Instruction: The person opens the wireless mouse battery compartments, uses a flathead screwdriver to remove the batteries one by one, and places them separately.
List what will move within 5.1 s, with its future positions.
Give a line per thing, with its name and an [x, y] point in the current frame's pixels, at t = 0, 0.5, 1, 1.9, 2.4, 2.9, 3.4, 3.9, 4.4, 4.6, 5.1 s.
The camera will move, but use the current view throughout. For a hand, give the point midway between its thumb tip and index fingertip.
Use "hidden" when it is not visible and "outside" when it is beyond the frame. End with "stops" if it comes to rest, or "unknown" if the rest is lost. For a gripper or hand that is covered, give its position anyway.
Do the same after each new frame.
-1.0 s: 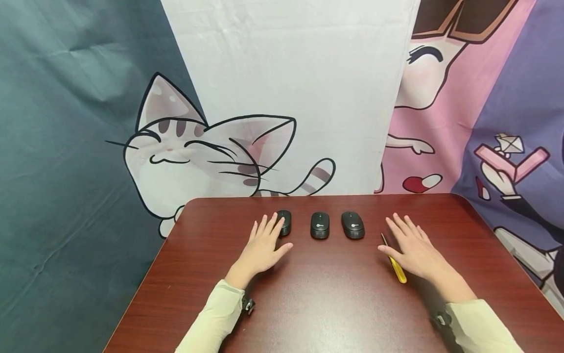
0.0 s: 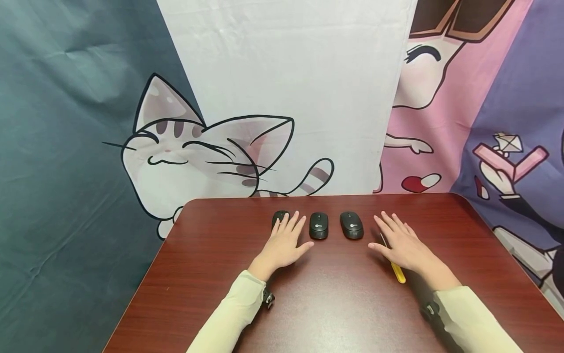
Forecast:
black wireless mouse: [352, 226] [352, 226] [352, 226] [352, 226] [354, 228] [353, 240] [350, 254] [349, 261] [347, 257] [344, 256] [337, 257]
left hand: [308, 230] [319, 228] unknown
right hand: [373, 232] [366, 231] [361, 230] [356, 228] [356, 232] [356, 243] [353, 258] [353, 261] [351, 260] [347, 259] [343, 255]

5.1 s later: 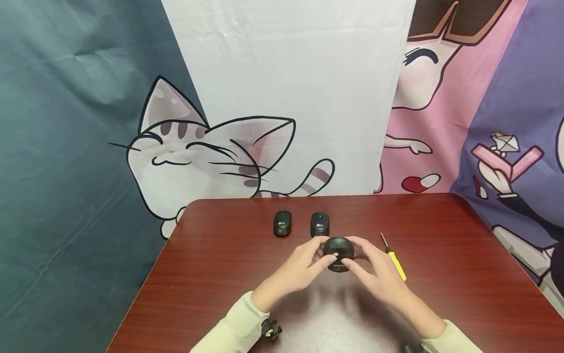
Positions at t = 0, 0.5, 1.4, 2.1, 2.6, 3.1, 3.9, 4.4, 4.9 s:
black wireless mouse: [338, 254] [334, 258] [328, 262] [328, 263] stops
left hand: [335, 252] [329, 250] [325, 249] [323, 247] [323, 247] [325, 248] [325, 253] [326, 256] [325, 257]
right hand: [344, 252] [339, 250] [333, 252] [332, 254] [333, 254] [335, 254] [337, 247] [337, 244] [333, 248]

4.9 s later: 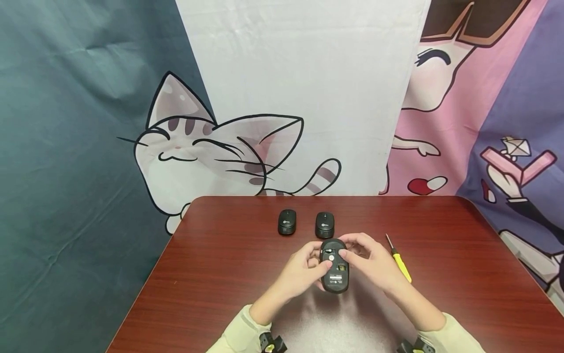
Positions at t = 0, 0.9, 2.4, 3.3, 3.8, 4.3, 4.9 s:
black wireless mouse: [335, 267] [332, 269] [328, 271] [327, 273] [327, 273] [325, 272] [321, 268]
black battery cover: [337, 246] [344, 235] [354, 244] [355, 247] stops
left hand: [332, 257] [329, 259] [325, 261] [324, 263] [324, 263] [322, 262] [317, 256]
right hand: [340, 248] [348, 243] [358, 248] [359, 251] [360, 250] [361, 249] [380, 244]

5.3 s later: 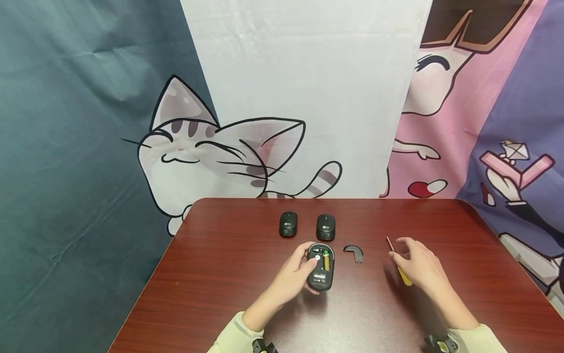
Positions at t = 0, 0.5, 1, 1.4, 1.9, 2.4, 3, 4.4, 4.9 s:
yellow-handled flathead screwdriver: [398, 263] [398, 263] [398, 263] [392, 263] [394, 262] [403, 257] [406, 249] hidden hidden
green and gold battery: [326, 260] [326, 260] [327, 260] [326, 261] [328, 262] [330, 263] [329, 262] [331, 262] [337, 265]
right hand: [395, 250] [401, 257] [402, 265] [401, 268] [402, 274] [408, 267] [415, 249] [413, 237] [409, 236]

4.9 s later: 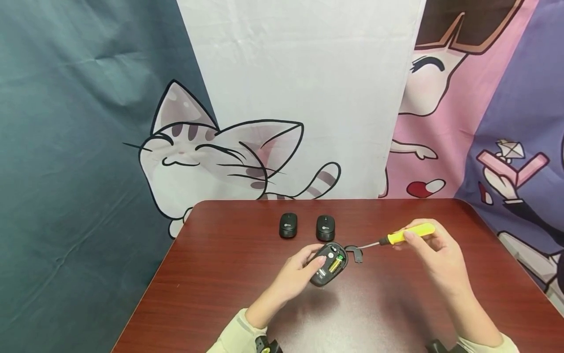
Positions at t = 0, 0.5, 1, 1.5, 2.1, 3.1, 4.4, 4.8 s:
black wireless mouse: [329, 265] [329, 262] [330, 259] [329, 257] [328, 255] [328, 255] [324, 254] [330, 250]
yellow-handled flathead screwdriver: [394, 238] [391, 236] [387, 246] [380, 250] [373, 254] [374, 253] [376, 253] [372, 251]
right hand: [407, 234] [405, 232] [397, 239] [387, 247] [376, 252] [380, 249] [390, 248] [384, 246]

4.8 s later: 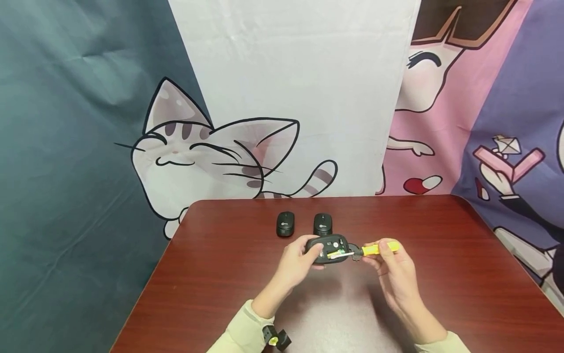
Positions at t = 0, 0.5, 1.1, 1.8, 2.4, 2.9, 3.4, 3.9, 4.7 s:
black wireless mouse: [327, 249] [326, 251] [324, 251] [326, 255] [323, 259] [321, 260] [319, 263] stops
yellow-handled flathead screwdriver: [369, 250] [381, 246] [379, 248] [379, 241] [379, 238] [384, 240] [397, 244] [415, 250] [419, 255]
green and gold battery: [336, 254] [334, 256] [331, 256] [334, 258] [331, 263] [329, 265] stops
left hand: [323, 244] [321, 245] [320, 245] [320, 250] [318, 254] [316, 255] stops
right hand: [381, 245] [391, 241] [390, 243] [392, 236] [389, 242] [387, 240] [401, 247] [420, 252] [423, 258]

